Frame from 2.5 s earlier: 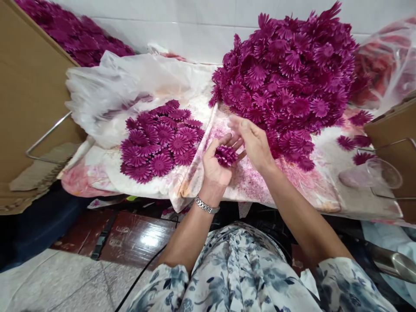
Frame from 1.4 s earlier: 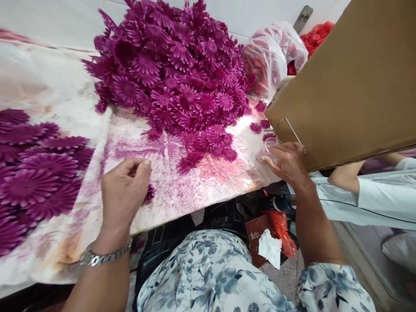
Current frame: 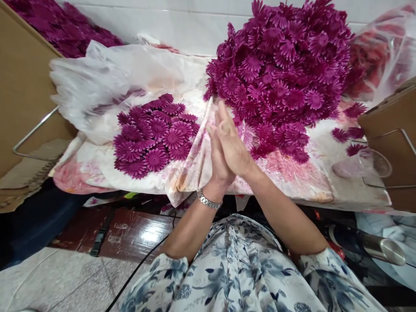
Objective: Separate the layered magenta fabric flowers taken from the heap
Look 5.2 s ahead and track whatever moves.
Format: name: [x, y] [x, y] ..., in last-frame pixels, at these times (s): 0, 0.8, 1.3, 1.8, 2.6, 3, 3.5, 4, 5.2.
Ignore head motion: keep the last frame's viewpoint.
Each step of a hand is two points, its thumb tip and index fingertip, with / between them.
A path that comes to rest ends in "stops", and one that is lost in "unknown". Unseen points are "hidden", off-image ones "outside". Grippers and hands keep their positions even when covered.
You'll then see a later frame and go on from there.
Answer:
layered magenta fabric flower stack: hidden [226, 166] [227, 157] [221, 154] [231, 152] [235, 151] [226, 156] [246, 158] [248, 165]
right hand: [219, 129]/[215, 101] [226, 166]/[227, 161] [233, 158]/[236, 153] [226, 162]/[228, 159] [240, 123]/[239, 94] [238, 133]/[239, 115] [286, 125]/[282, 126] [306, 121]/[303, 116] [257, 181]/[253, 177]

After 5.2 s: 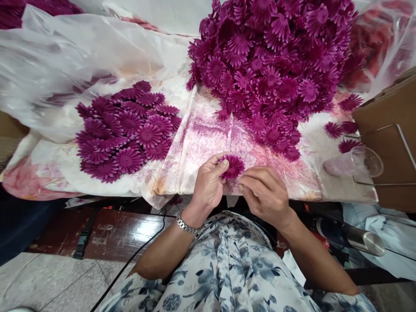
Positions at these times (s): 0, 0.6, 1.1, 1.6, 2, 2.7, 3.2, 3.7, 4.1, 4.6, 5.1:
layered magenta fabric flower stack: [232, 167] [234, 168] [232, 171] [231, 164] [238, 166] [235, 157] [235, 161] [230, 162] [227, 159] [233, 160] [238, 160]
left hand: [235, 160]/[231, 154] [239, 164]/[240, 158] [241, 170]/[239, 157] [233, 160]/[230, 150] [239, 162]/[238, 154] [236, 155]/[234, 148] [241, 160]/[240, 154] [229, 158]/[227, 155] [225, 152]/[223, 150] [236, 155]/[230, 152] [241, 158]/[236, 154]
right hand: [242, 185]/[236, 182] [233, 172]/[234, 168] [238, 166]/[235, 170] [257, 139]/[259, 128] [249, 151]/[249, 156] [259, 144]/[257, 137] [242, 157]/[240, 161] [258, 142]/[253, 145] [273, 118]/[270, 113] [254, 151]/[253, 141] [250, 148]/[246, 153]

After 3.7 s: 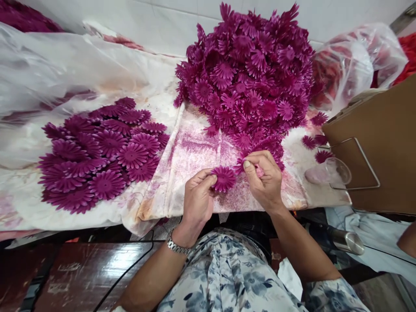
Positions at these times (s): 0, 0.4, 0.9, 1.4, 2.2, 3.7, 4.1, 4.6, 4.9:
layered magenta fabric flower stack: [223, 179] [220, 176] [226, 177] [231, 177] [229, 184] [217, 188] [207, 186] [218, 190] [221, 178]
magenta fabric flower layer: hidden hidden hidden hidden hidden [233, 174] [236, 171] [233, 178] [237, 162]
left hand: [222, 175]/[220, 173] [217, 170]/[215, 167] [228, 172]/[222, 169] [233, 175]/[229, 171] [236, 177]/[232, 169] [224, 178]/[227, 176] [213, 173]/[213, 172] [228, 183]/[224, 189] [227, 166]/[223, 173]
right hand: [249, 160]/[244, 162] [260, 136]/[257, 131] [245, 167]/[244, 158] [242, 165]/[238, 170] [236, 166]/[239, 182] [237, 177]/[239, 176] [236, 173]/[246, 177] [227, 181]/[233, 184] [238, 162]/[240, 169]

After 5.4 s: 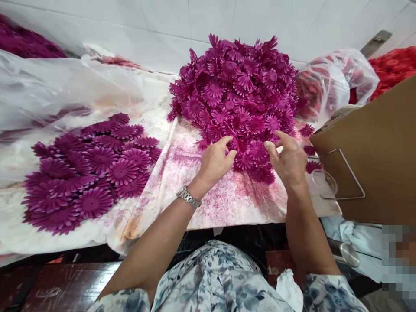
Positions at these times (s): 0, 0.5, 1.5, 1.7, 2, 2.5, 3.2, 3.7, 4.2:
layered magenta fabric flower stack: [215, 194] [221, 192] [216, 194] [212, 194] [207, 192] [203, 194] [209, 204] [194, 201] [205, 201]
magenta fabric flower layer: hidden hidden hidden [223, 185] [228, 184] [232, 189] [225, 197] [232, 193] [222, 191]
left hand: [232, 152]/[237, 144] [223, 171]/[219, 162] [218, 195]/[222, 185] [213, 191]/[216, 185] [209, 187]/[210, 180] [205, 190]/[209, 184] [221, 195]/[217, 196] [200, 184]/[197, 188] [212, 186]/[213, 190]
right hand: [267, 142]/[274, 133] [226, 188]/[228, 183] [226, 185]/[225, 188] [228, 182]/[224, 183] [233, 178]/[227, 178] [227, 185]/[229, 186] [221, 192]/[231, 203] [228, 189]/[233, 200] [220, 190]/[230, 204]

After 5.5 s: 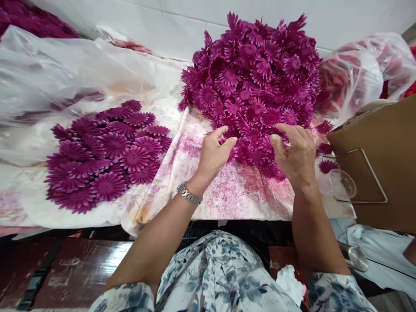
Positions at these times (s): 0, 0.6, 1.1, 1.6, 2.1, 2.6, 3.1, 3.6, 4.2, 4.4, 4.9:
layered magenta fabric flower stack: hidden [215, 189] [222, 189] [221, 189] [219, 185] [211, 193] [214, 196] [207, 177] [215, 179] [216, 184] [220, 186]
magenta fabric flower layer: hidden hidden hidden hidden hidden [229, 192] [235, 190] [246, 177] hidden hidden hidden
left hand: [236, 138]/[232, 127] [221, 187]/[219, 176] [227, 192]/[231, 179] [223, 187]/[225, 175] [220, 186]/[225, 172] [221, 190]/[222, 178] [230, 195]/[229, 188] [220, 173]/[222, 176] [221, 174]/[222, 164] [225, 186]/[223, 170] [222, 198]/[228, 177]
right hand: [272, 135]/[274, 127] [240, 193]/[235, 190] [226, 192]/[228, 192] [232, 185]/[231, 187] [230, 188]/[228, 184] [235, 185]/[236, 187] [234, 187]/[240, 194] [243, 171]/[251, 181] [241, 181]/[237, 175] [238, 185]/[236, 182] [226, 190]/[224, 187]

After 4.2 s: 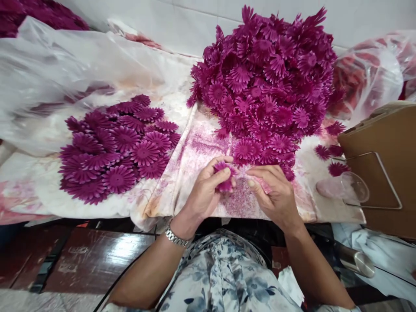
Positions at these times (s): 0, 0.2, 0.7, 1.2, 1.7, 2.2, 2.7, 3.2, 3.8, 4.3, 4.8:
layered magenta fabric flower stack: [224, 177] [225, 182] [228, 183] [228, 186] [223, 184] [228, 182] [220, 180] [227, 184] [223, 178] [223, 181] [228, 180]
left hand: [231, 171]/[232, 162] [234, 184]/[232, 168] [231, 196]/[237, 175] [232, 185]/[234, 174] [221, 178]/[224, 171] [222, 177]/[226, 168] [220, 175]/[221, 165] [232, 181]/[234, 172] [224, 177]/[227, 167] [222, 174]/[224, 165] [234, 181]/[234, 168]
right hand: [251, 179]/[246, 174] [248, 184]/[246, 180] [234, 188]/[233, 185] [237, 183]/[232, 182] [237, 177]/[237, 180] [230, 184]/[229, 182] [259, 149]/[257, 153] [230, 180]/[226, 185] [226, 182]/[230, 181] [277, 142]/[277, 145] [232, 182]/[231, 189]

